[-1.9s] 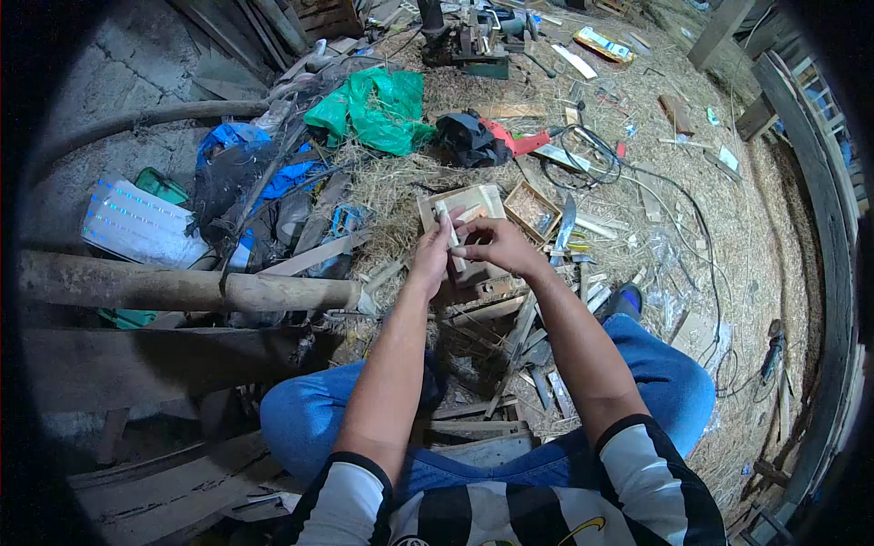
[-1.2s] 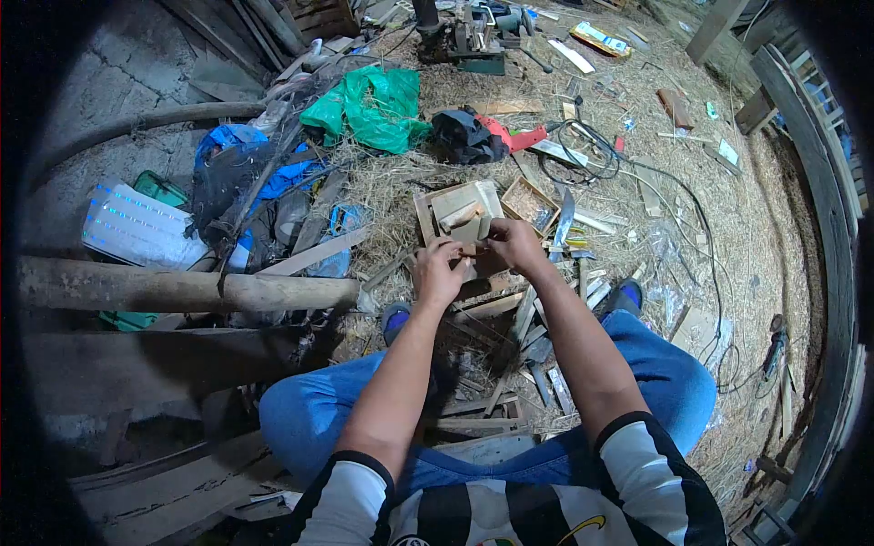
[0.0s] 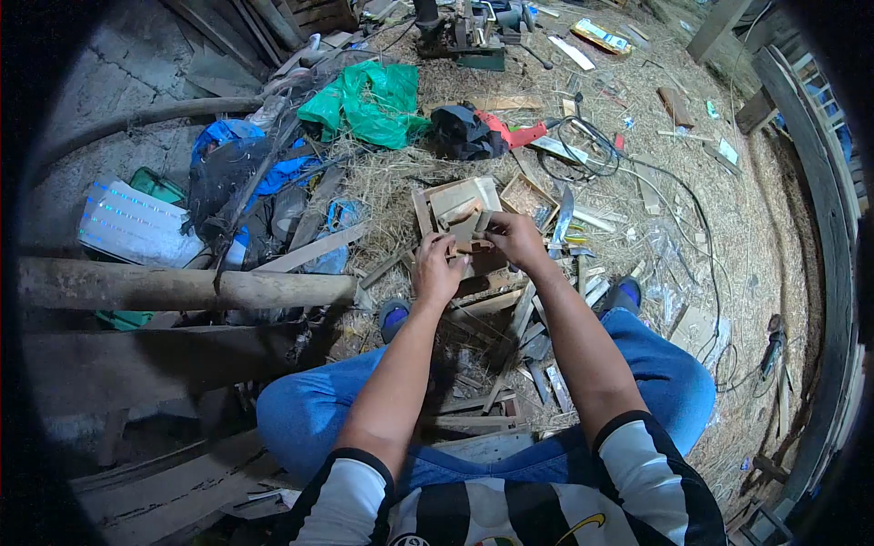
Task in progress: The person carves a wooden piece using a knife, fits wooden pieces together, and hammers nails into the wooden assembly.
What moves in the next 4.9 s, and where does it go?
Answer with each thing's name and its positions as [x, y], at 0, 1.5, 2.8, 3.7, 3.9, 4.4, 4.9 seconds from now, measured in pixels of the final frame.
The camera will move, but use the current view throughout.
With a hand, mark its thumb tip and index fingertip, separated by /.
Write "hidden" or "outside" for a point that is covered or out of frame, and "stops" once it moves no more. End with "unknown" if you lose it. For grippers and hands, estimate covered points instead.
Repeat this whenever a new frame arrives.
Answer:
small pale wooden stick: [482, 224] [510, 209] [467, 237] [471, 228] hidden hidden hidden
orange-brown carved wooden piece: [471, 244] [468, 246] [456, 225] [456, 219] [461, 223] [466, 228] [474, 232]
left hand: [464, 259]/[451, 240] [469, 251]/[461, 252] [450, 237]/[448, 229] [452, 234]/[449, 221] [457, 236]/[456, 220] [464, 240]/[465, 221] [466, 229]/[473, 231]
right hand: [482, 236]/[487, 226] [505, 222]/[507, 222] [473, 245]/[476, 232] [474, 241]/[482, 209] [477, 244]/[483, 203] [481, 244]/[479, 203] [485, 254]/[484, 210]

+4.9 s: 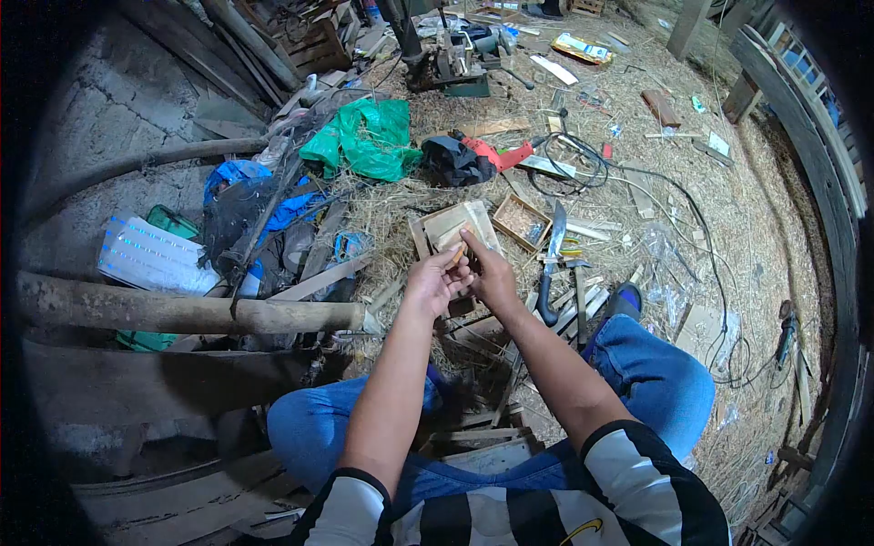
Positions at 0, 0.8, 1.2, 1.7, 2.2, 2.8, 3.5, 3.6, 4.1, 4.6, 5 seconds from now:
right hand: [473, 271]/[467, 230] [471, 267]/[472, 253] [473, 266]/[475, 255] [476, 267]/[476, 255] [473, 270]/[472, 257] [466, 267]/[475, 253] [474, 264]/[478, 231] [474, 263]/[482, 228] [467, 266]/[475, 225] [469, 264]/[478, 237] [468, 263]/[471, 257]

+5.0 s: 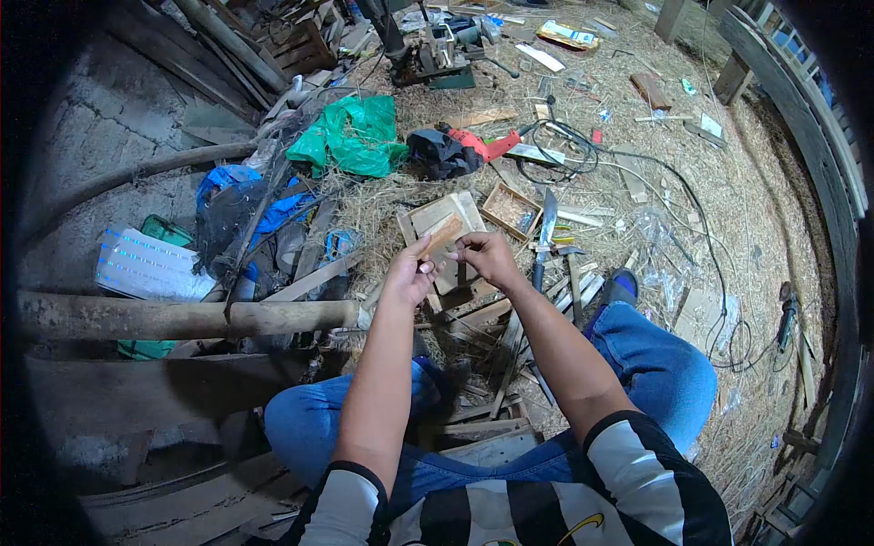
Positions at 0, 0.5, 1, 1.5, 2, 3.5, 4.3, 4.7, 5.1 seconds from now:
small pale wooden stick: [453, 255] [448, 258] [449, 258] [451, 257] hidden [590, 315] [562, 321] stops
orange-brown carved wooden piece: [441, 238] [457, 244] [457, 242] [458, 242] [460, 244] [587, 280] [557, 288] stops
left hand: [427, 231]/[429, 243] [442, 237]/[445, 245] [443, 241]/[444, 247] [444, 241]/[448, 248] [446, 243]/[447, 249] [582, 302]/[584, 297] [552, 306]/[556, 299] [550, 310]/[557, 302] [546, 310]/[551, 305]
right hand: [454, 255]/[458, 248] [457, 255]/[455, 246] [457, 255]/[456, 247] [459, 255]/[457, 247] [469, 264]/[464, 252] [591, 347]/[600, 330] [571, 339]/[583, 325] [573, 338]/[574, 330] [571, 343]/[577, 331]

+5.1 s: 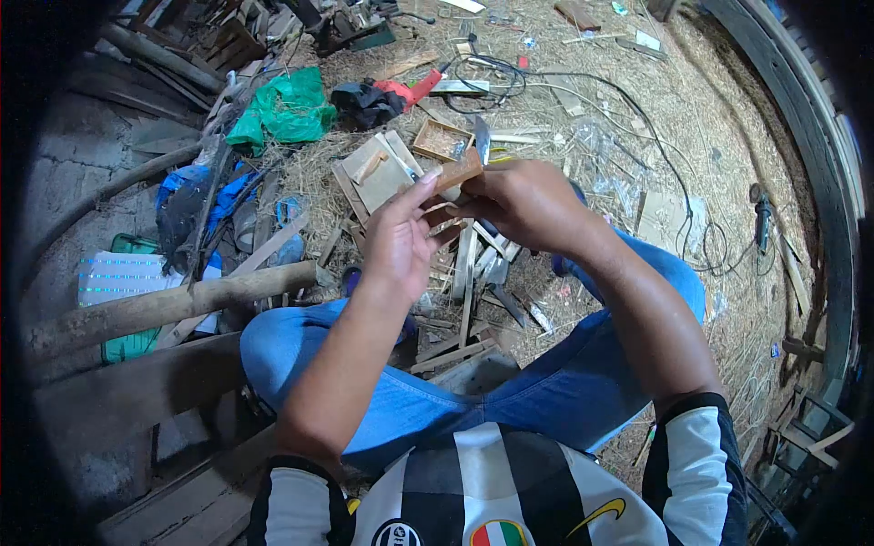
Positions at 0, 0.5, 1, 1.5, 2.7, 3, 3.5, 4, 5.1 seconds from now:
small pale wooden stick: [452, 194] [451, 188] [455, 191] [436, 190] [402, 165] [414, 188] [459, 207] [461, 221] [443, 281]
orange-brown carved wooden piece: [455, 173] [448, 171] [426, 161] [405, 180] [384, 189] stops
left hand: [426, 177]/[441, 179] [410, 172]/[434, 175] [390, 171]/[423, 181] [401, 190]/[406, 201] [402, 176]/[397, 178] [417, 184]/[414, 190] [464, 219]/[456, 210] [467, 235]/[459, 229] [454, 293]/[442, 289]
right hand: [469, 211]/[477, 201] [463, 206]/[471, 193] [450, 203]/[475, 199] [436, 206]/[444, 197] [403, 193]/[407, 189] [417, 208]/[422, 196] [515, 203]/[515, 199] [496, 208]/[497, 199] [476, 276]/[476, 275]

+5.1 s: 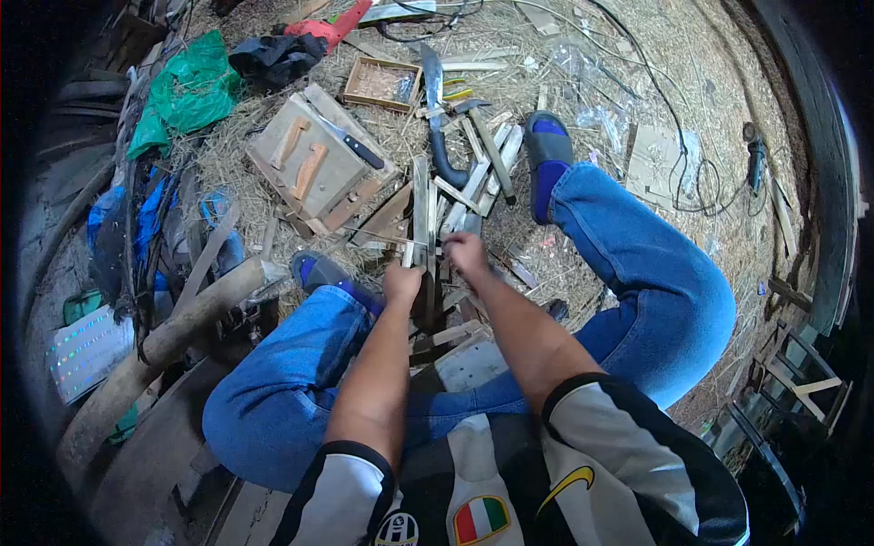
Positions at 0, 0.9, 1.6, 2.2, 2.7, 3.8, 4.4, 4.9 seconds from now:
small pale wooden stick: [408, 255] [376, 248] [382, 247] [392, 235] [387, 227] [370, 205] [323, 210] [302, 201]
long grey sharpening stone: hidden hidden hidden hidden [435, 190] [380, 195] [324, 180] [304, 178]
wooden-handled claw hammer: [489, 146] [489, 146] [510, 131] [513, 116] stops
long grey wooden slat: [421, 205] [408, 201] [409, 200] [414, 192] [413, 185] hidden hidden hidden
pale wooden slat: [467, 195] [467, 195] [464, 177] [476, 170] stops
left hand: [423, 268]/[409, 264] [390, 251]/[384, 249] [399, 248]/[391, 249] [404, 240]/[400, 243] [399, 231]/[399, 236] [361, 206]/[388, 210] [318, 209]/[340, 218] [318, 199]/[318, 190]
right hand: [446, 244]/[446, 241] [452, 226]/[456, 219] [461, 173]/[477, 169] [435, 218]/[434, 206] [429, 201]/[436, 186] [375, 162]/[368, 186] [315, 186]/[319, 174] [294, 196]/[312, 153]

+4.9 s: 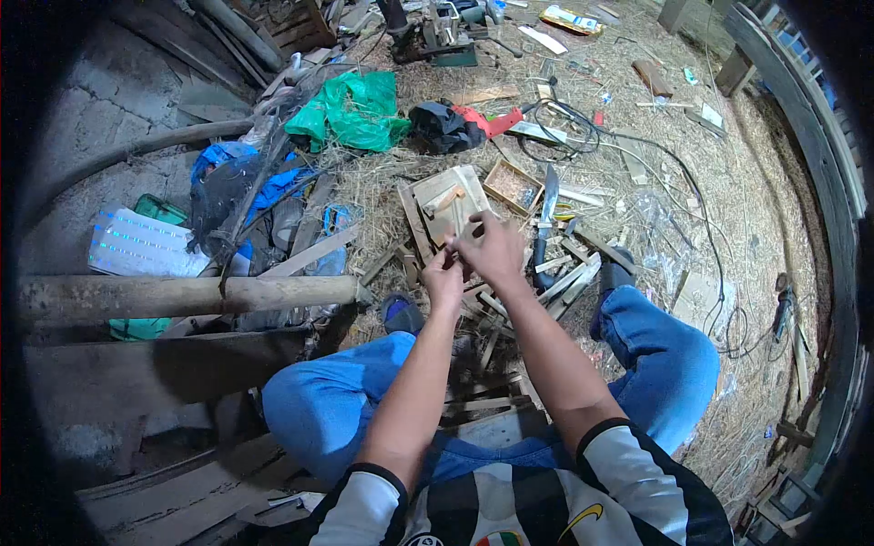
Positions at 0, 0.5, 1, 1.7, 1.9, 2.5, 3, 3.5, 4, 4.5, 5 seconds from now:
small pale wooden stick: [449, 247] [436, 240] [465, 233] [503, 227] [540, 220] hidden hidden hidden hidden hidden hidden
small black-handled knife: [486, 222] [486, 222] [486, 222] [486, 222] [486, 222] [493, 233] [499, 238] [526, 202] [480, 100] [473, 184] [503, 130]
long grey sharpening stone: [468, 231] [456, 209] [462, 217] [443, 230] [447, 232] [448, 232] [452, 227] [455, 220] [458, 194] [472, 198] [484, 210]
left hand: [464, 251]/[463, 245] [444, 235]/[441, 231] [465, 230]/[453, 220] [434, 222]/[443, 227] [434, 224]/[447, 228] [433, 225]/[448, 229] [438, 220]/[453, 224] [434, 213]/[462, 211] [428, 173]/[476, 189] [436, 181]/[492, 201] [444, 193]/[508, 231]
right hand: [458, 239]/[480, 216] [466, 226]/[475, 213] [470, 237]/[475, 221] [504, 226]/[508, 222] [537, 218]/[538, 219] [499, 250]/[495, 230] [510, 250]/[517, 243] [540, 215]/[538, 222] [530, 146]/[540, 135] [534, 192]/[537, 173] [556, 137]/[562, 134]

